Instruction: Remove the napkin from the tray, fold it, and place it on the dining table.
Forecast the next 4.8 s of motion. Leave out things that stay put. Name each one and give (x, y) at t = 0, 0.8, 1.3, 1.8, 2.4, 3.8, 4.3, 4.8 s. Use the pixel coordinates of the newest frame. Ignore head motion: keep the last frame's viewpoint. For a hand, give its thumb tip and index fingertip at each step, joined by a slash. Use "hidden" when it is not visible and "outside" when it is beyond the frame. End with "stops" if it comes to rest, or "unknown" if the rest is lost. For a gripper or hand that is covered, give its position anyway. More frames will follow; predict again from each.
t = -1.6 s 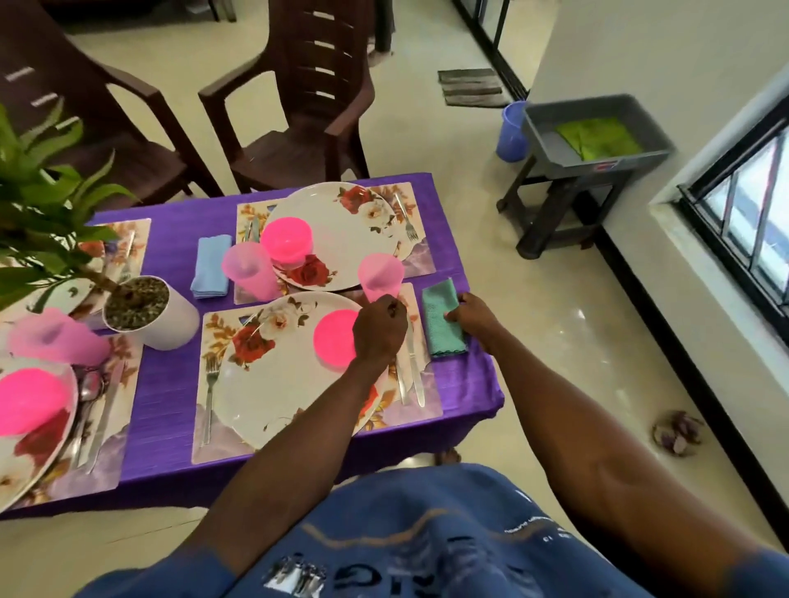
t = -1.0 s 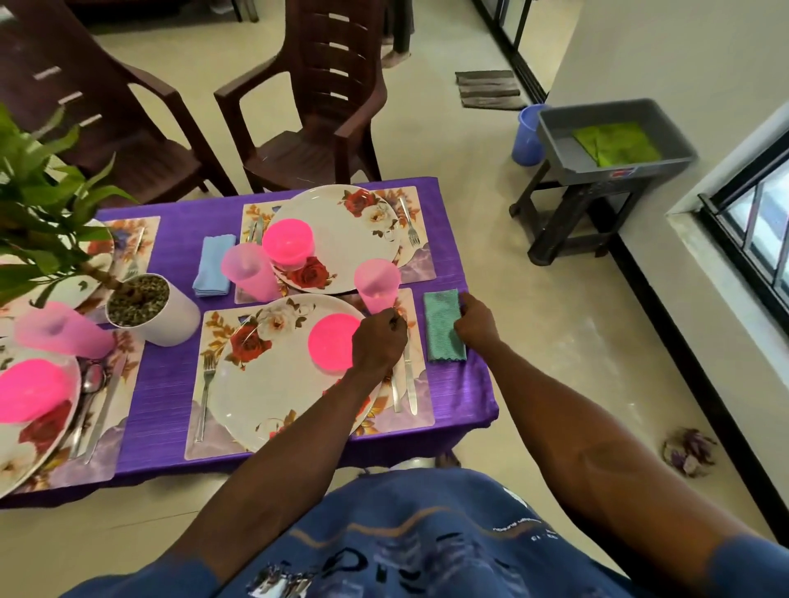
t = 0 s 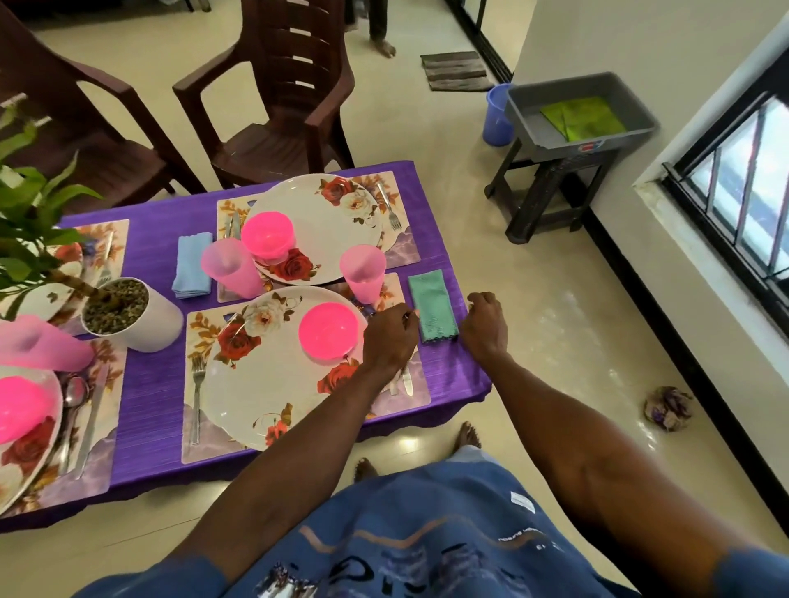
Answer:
left hand: (412, 311)/(411, 322) (574, 305)/(572, 308) (569, 227)/(564, 229) (548, 132)/(545, 137) (567, 77)/(562, 80) (550, 89)/(556, 94) (526, 112)/(528, 117) (541, 100)/(542, 106)
right hand: (473, 312)/(472, 297) (623, 305)/(614, 304) (622, 229)/(616, 231) (588, 137)/(587, 139) (606, 90)/(602, 92) (562, 98)/(565, 105) (550, 112)/(551, 121) (548, 113)/(553, 120)

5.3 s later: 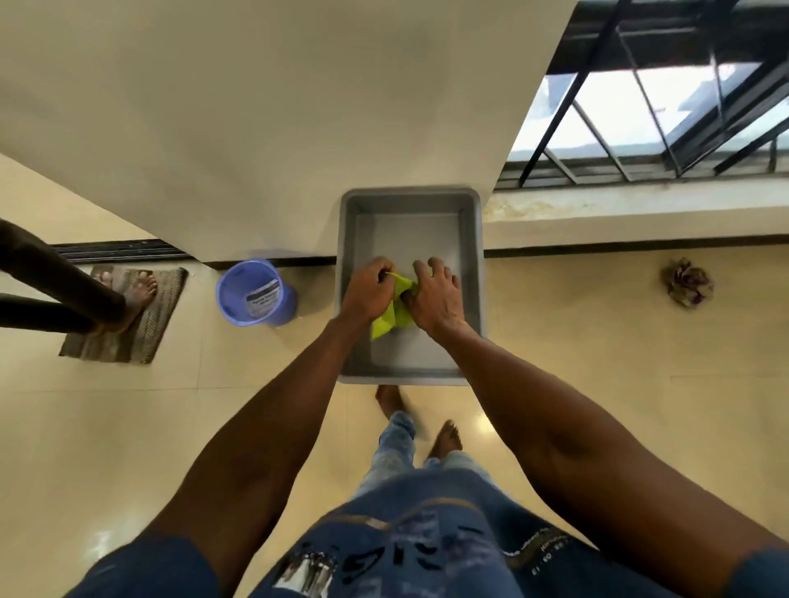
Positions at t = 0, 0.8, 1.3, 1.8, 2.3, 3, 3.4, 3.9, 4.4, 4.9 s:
lime green napkin: (394, 305) (423, 256) (396, 229) (407, 264) (415, 298) (411, 347) (405, 348) (396, 312) (361, 284) (359, 268)
left hand: (385, 277)/(392, 275) (390, 217)/(398, 212) (314, 193)/(327, 192) (307, 217)/(292, 232) (356, 291)/(349, 293) (402, 333)/(403, 320) (397, 327)/(402, 321) (378, 308)/(380, 300) (333, 253)/(339, 250) (314, 241)/(322, 237)
right hand: (405, 290)/(416, 272) (461, 275)/(471, 249) (479, 254)/(466, 249) (502, 235)/(503, 238) (465, 298)/(469, 295) (418, 343)/(411, 329) (411, 338)/(396, 331) (424, 329)/(416, 318) (365, 316)/(386, 299) (395, 290)/(388, 287)

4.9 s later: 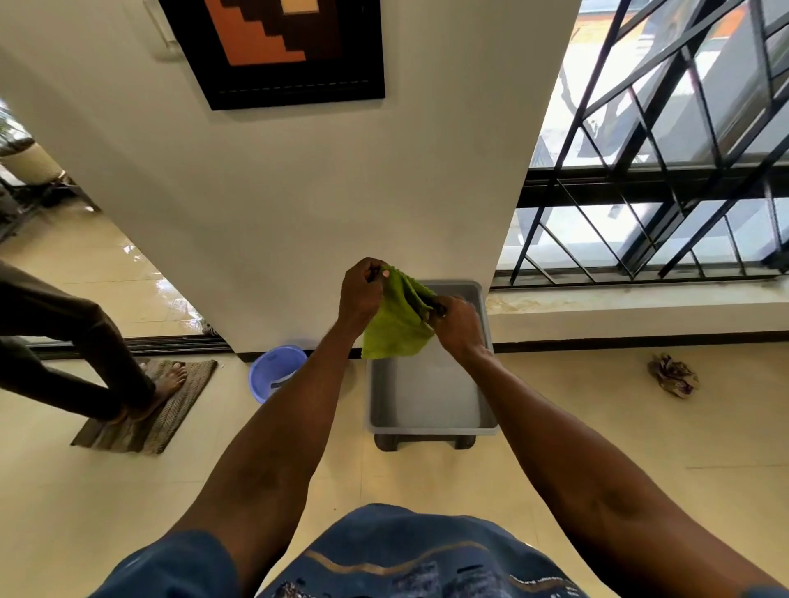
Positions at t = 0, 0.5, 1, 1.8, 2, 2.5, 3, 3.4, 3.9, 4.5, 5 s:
lime green napkin: (398, 316) (421, 296) (434, 299) (403, 280) (415, 302) (422, 321) (424, 320) (422, 319) (423, 303) (427, 300) (432, 295)
left hand: (382, 274)/(387, 271) (382, 260)/(384, 261) (391, 230)/(393, 235) (353, 212)/(359, 220) (370, 240)/(396, 265) (409, 294)/(406, 277) (392, 305)/(393, 286) (388, 296)/(391, 279) (389, 285)/(389, 275) (393, 280)/(392, 270) (393, 263)/(396, 266)
right hand: (434, 309)/(428, 309) (460, 257)/(461, 261) (465, 231)/(482, 219) (416, 249)/(405, 248) (426, 261)/(416, 264) (447, 294)/(446, 295) (452, 302)/(454, 289) (450, 297)/(452, 291) (457, 296)/(459, 279) (464, 280)/(465, 274) (475, 253)/(472, 274)

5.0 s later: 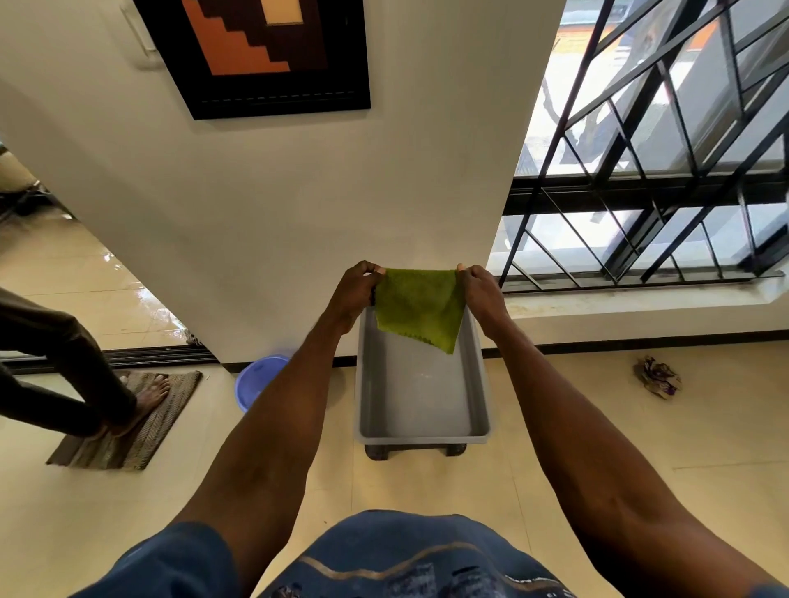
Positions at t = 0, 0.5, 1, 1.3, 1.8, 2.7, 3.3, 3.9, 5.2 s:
lime green napkin: (420, 306) (414, 339) (406, 338) (400, 329) (419, 317) (758, 380) outside outside hidden
left hand: (381, 274)/(384, 277) (392, 309)/(399, 324) (393, 332)/(394, 322) (379, 340)/(387, 322) (387, 306)/(396, 306) (735, 371)/(719, 374) outside outside unknown
right hand: (463, 264)/(460, 284) (437, 329)/(434, 328) (429, 340)/(429, 330) (432, 339)/(426, 317) (464, 326)/(458, 320) (773, 388)/(768, 377) outside outside unknown

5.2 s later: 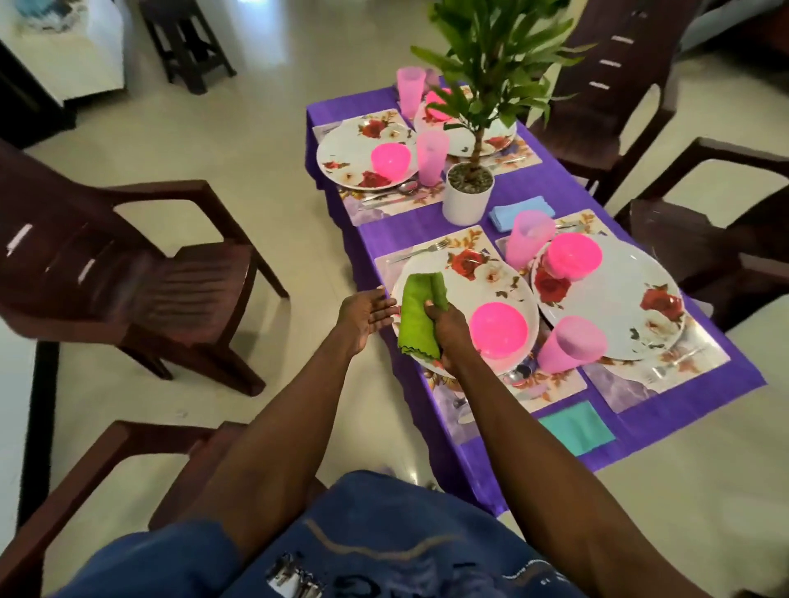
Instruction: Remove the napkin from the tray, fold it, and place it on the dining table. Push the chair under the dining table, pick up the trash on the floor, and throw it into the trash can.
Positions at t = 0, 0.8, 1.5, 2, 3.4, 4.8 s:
lime green napkin: (420, 316) (395, 228) (409, 215) (404, 211) (406, 219) (406, 219)
brown plastic armchair: (142, 290) (142, 290) (142, 290) (142, 290) (142, 290) (133, 273)
left hand: (385, 294)/(388, 295) (349, 218)/(349, 229) (367, 192)/(366, 199) (368, 191)/(368, 196) (250, 235)/(255, 240) outside
right hand: (421, 307)/(417, 309) (390, 226)/(399, 223) (404, 218)/(413, 211) (407, 218)/(430, 208) (277, 243)/(284, 241) outside

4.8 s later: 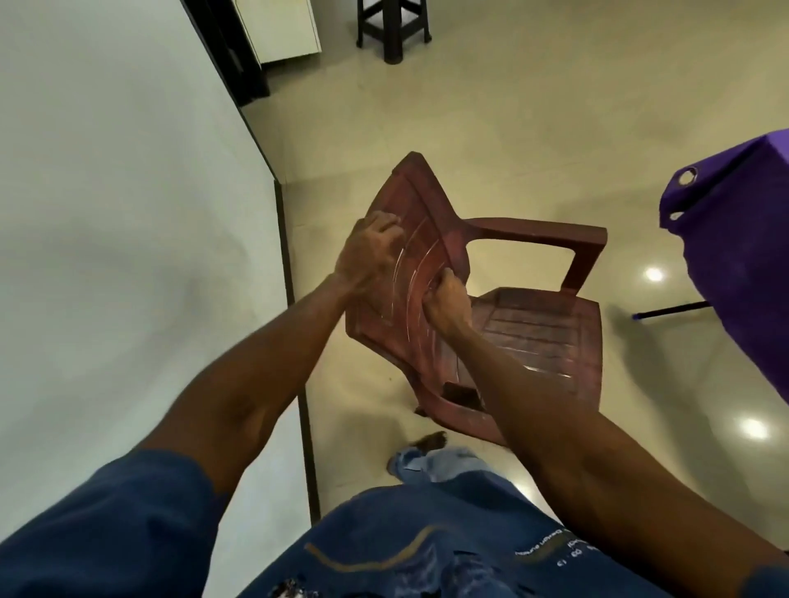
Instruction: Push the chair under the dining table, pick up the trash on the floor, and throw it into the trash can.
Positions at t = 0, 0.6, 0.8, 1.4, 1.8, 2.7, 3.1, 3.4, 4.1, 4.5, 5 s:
brown plastic armchair: (481, 327) (466, 303) (463, 301) (453, 293) (468, 299) (559, 341) (587, 339) (604, 336) (606, 331) stops
left hand: (394, 246)/(399, 240) (365, 261)/(396, 230) (367, 256)/(389, 249) (369, 230)/(383, 235) (376, 232)/(383, 224) (476, 318)/(474, 309) (508, 302)/(509, 294) (529, 295)/(531, 289) (520, 351)/(557, 334) (547, 580)/(596, 585) outside
right hand: (435, 288)/(433, 284) (430, 241)/(437, 239) (443, 248)/(449, 245) (384, 248)/(377, 269) (386, 244)/(367, 269) (506, 333)/(498, 369) (536, 356)/(541, 354) (559, 354)/(563, 352) (536, 365)/(600, 368) outside outside

